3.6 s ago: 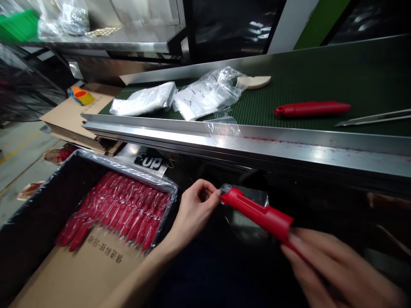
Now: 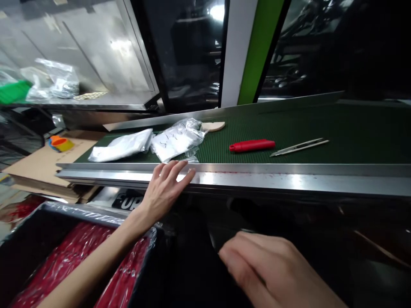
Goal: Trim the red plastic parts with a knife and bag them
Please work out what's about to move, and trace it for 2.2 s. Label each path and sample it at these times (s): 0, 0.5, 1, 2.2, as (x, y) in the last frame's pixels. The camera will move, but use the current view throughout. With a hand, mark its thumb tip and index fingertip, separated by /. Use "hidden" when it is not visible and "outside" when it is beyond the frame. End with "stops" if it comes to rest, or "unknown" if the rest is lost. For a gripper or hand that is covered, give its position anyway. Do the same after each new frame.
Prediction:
small clear plastic bag: (188, 157) (198, 188) (237, 259) (232, 239)
left hand: (179, 180)/(194, 171) (211, 221)/(218, 213) (212, 211)/(209, 202) (246, 251)/(244, 261)
right hand: (226, 255)/(234, 283) (228, 210)/(220, 211) (252, 237)/(252, 253) (243, 258)/(252, 268)

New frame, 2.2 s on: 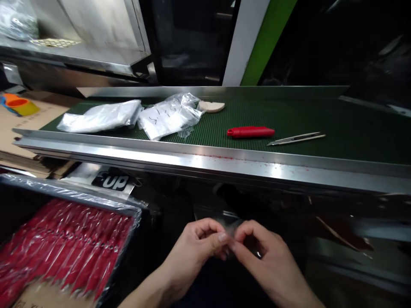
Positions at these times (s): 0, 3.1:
red plastic handle: (250, 133) (222, 251)
small clear plastic bag: (218, 224) (218, 239)
left hand: (233, 237)/(229, 246) (199, 216)/(198, 222)
right hand: (228, 242)/(235, 251) (262, 292)/(240, 286)

